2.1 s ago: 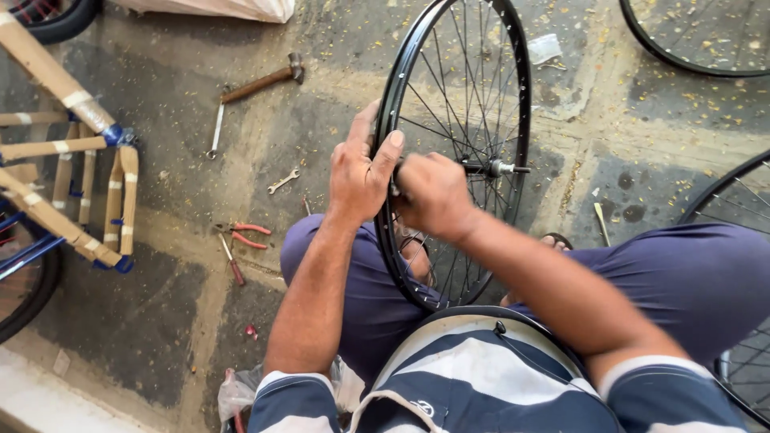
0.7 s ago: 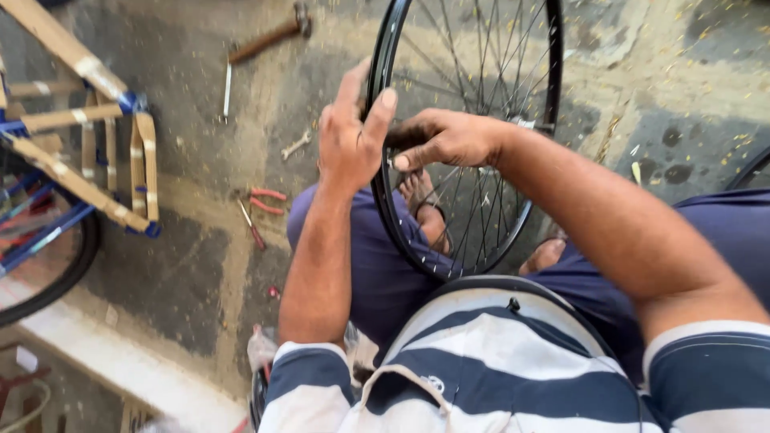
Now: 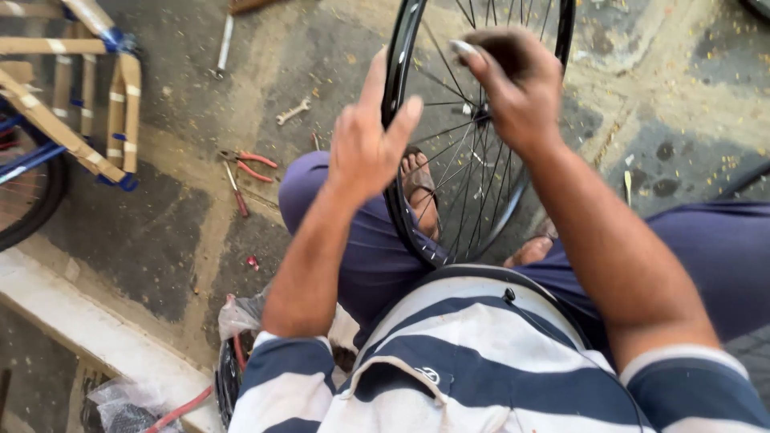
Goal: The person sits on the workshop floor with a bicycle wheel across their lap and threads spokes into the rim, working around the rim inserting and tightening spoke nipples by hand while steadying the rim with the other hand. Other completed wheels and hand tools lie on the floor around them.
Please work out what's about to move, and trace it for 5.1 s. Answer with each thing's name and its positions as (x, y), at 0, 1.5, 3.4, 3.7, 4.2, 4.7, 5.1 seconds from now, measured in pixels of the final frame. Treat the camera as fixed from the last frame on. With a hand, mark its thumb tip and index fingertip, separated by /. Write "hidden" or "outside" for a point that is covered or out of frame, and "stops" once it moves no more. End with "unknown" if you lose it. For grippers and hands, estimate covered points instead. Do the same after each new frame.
black spoked bicycle wheel: (476, 111) (492, 105) (487, 103) (488, 85) (480, 82) (480, 78) (485, 79)
small metal spoke key: (463, 49) (438, 114) (445, 124) (484, 86) (430, 115) (434, 111) (438, 108)
left hand: (416, 105)/(383, 54) (432, 83)/(412, 35) unknown
right hand: (462, 66)/(461, 55) (433, 134)/(441, 94) (441, 138)/(444, 90) (462, 116)/(491, 70) (427, 99)/(412, 92) (422, 94)/(436, 82) (432, 120)/(419, 81)

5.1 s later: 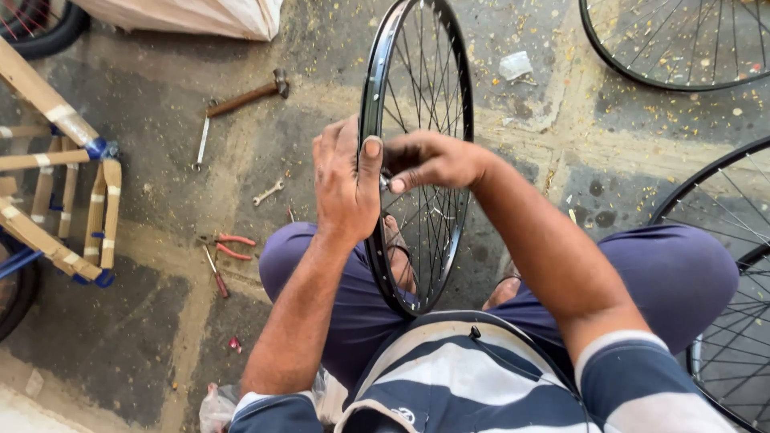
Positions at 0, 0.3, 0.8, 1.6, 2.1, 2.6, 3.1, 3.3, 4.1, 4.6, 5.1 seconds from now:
black spoked bicycle wheel: (417, 156) (416, 157) (407, 157) (414, 158) (427, 160) (434, 161) (445, 162) (450, 167) (458, 162) (455, 161) (447, 158)
small metal spoke key: (385, 182) (393, 170) (396, 184) (441, 172) (459, 157) (440, 171) (467, 175) (473, 173) hidden hidden (475, 173)
left hand: (372, 142)/(363, 114) (366, 149)/(365, 111) (353, 142)/(377, 114) (380, 145)/(402, 104) (445, 239)/(393, 178) (436, 209)/(389, 136) (470, 214)/(399, 140) (480, 220)/(403, 144) (492, 230)/(408, 149) (485, 226)/(409, 148) (478, 223)/(403, 148)
right hand: (382, 192)/(367, 163) (380, 190)/(374, 165) (400, 187)/(386, 174) (420, 186)/(410, 156) (438, 148)/(439, 115) (437, 163)/(424, 144) (449, 176)/(463, 162) (474, 178)/(465, 162) (443, 177)/(439, 151) (480, 186)/(442, 169) (464, 193)/(446, 159)

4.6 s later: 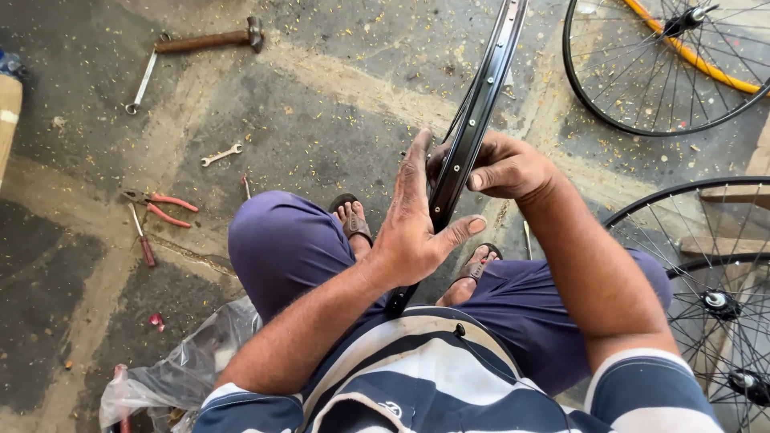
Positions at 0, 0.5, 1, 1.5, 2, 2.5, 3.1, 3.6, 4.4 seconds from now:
small metal spoke key: hidden (470, 172) (493, 184) (503, 120) (494, 155) (484, 190) (489, 188) hidden hidden
left hand: (480, 225)/(416, 134) (474, 222)/(409, 133) (489, 230)/(431, 139) (440, 239)/(430, 170) (471, 227)/(427, 134) (487, 237)/(428, 134) (490, 241)/(423, 135) (482, 228)/(419, 137) (463, 278)/(430, 197)
right hand: (476, 185)/(438, 162) (458, 189)/(441, 153) (442, 171)/(485, 155) (500, 141)/(506, 128) (472, 180)/(463, 144) (455, 175)/(484, 174) (463, 171)/(475, 150) (440, 183)/(437, 147) (482, 177)/(482, 159)

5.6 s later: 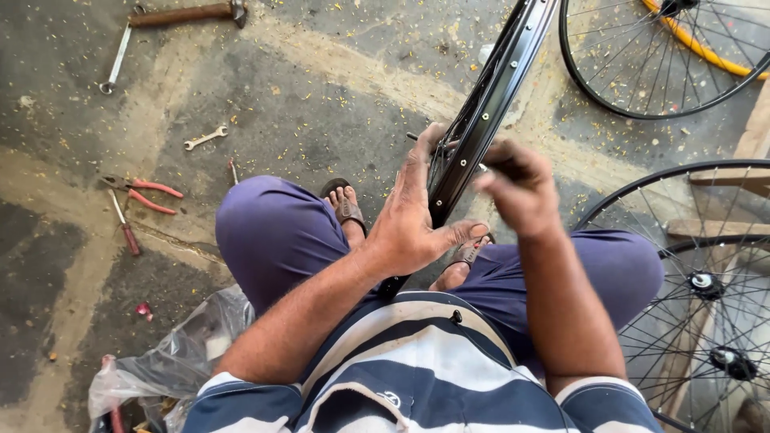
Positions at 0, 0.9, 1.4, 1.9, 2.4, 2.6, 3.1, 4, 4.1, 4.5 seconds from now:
black spoked bicycle wheel: (463, 146) (471, 147) (472, 152) (453, 145) (447, 149) (440, 156) (451, 163) (471, 147) (475, 144) (480, 147)
small metal spoke key: (482, 170) hidden hidden hidden hidden hidden (484, 171) (498, 155) (500, 153) (501, 163)
left hand: (483, 233)/(427, 126) (487, 234)/(429, 133) (485, 229)/(428, 130) (429, 245)/(416, 184) (437, 207)/(417, 114) (444, 211)/(411, 122) (473, 217)/(439, 134) (481, 211)/(440, 121) (485, 214)/(436, 123) (480, 232)/(435, 143)
right hand: (468, 176)/(479, 155) (447, 177)/(445, 147) (487, 188)/(459, 159) (474, 115)/(469, 110) (461, 137)/(460, 117) (449, 148)/(456, 119) (483, 164)/(473, 131) (479, 164)/(467, 123) (460, 144)/(487, 124) (491, 169)/(498, 148)

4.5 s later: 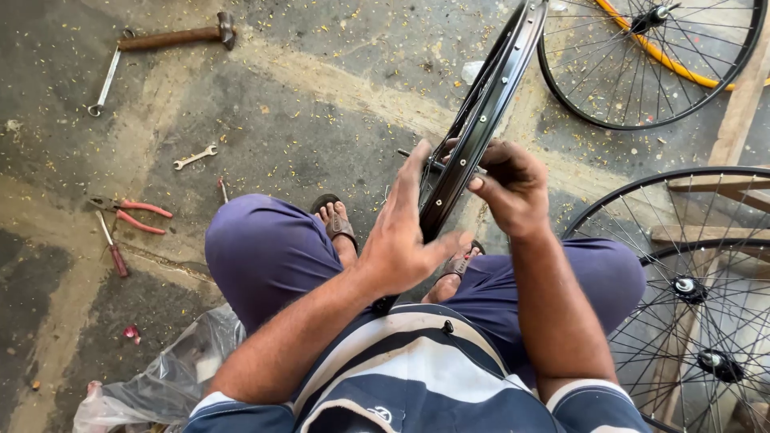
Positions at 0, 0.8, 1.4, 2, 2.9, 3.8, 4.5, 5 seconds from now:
black spoked bicycle wheel: (457, 160) (449, 162) (440, 164) (435, 164) (442, 164) (451, 163) (464, 163) (447, 161)
left hand: (461, 242)/(414, 157) (459, 237)/(406, 141) (425, 261)/(415, 194) (448, 229)/(395, 139) (460, 232)/(399, 141) (460, 235)/(401, 148) (475, 244)/(422, 149) (453, 222)/(402, 133)
right hand: (469, 180)/(475, 160) (445, 188)/(439, 157) (475, 147)/(474, 131) (445, 173)/(435, 140) (448, 180)/(440, 150) (455, 191)/(445, 159) (491, 195)/(467, 161) (434, 183)/(426, 150)

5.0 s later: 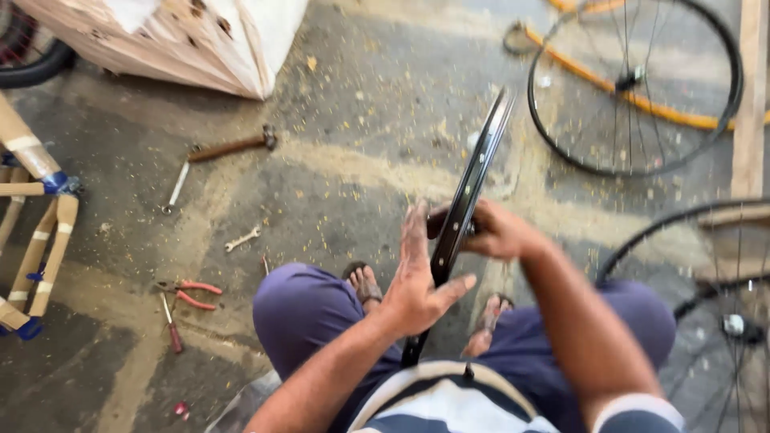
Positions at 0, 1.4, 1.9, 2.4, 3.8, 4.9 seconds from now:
left hand: (467, 277)/(413, 204) (455, 331)/(437, 271) (467, 284)/(420, 209) (481, 308)/(419, 215) (483, 300)/(421, 220) (478, 295)/(419, 215)
right hand: (448, 244)/(436, 216) (481, 227)/(470, 208) (465, 240)/(458, 224) (446, 241)/(469, 239) (451, 245)/(474, 227) (459, 247)/(464, 223)

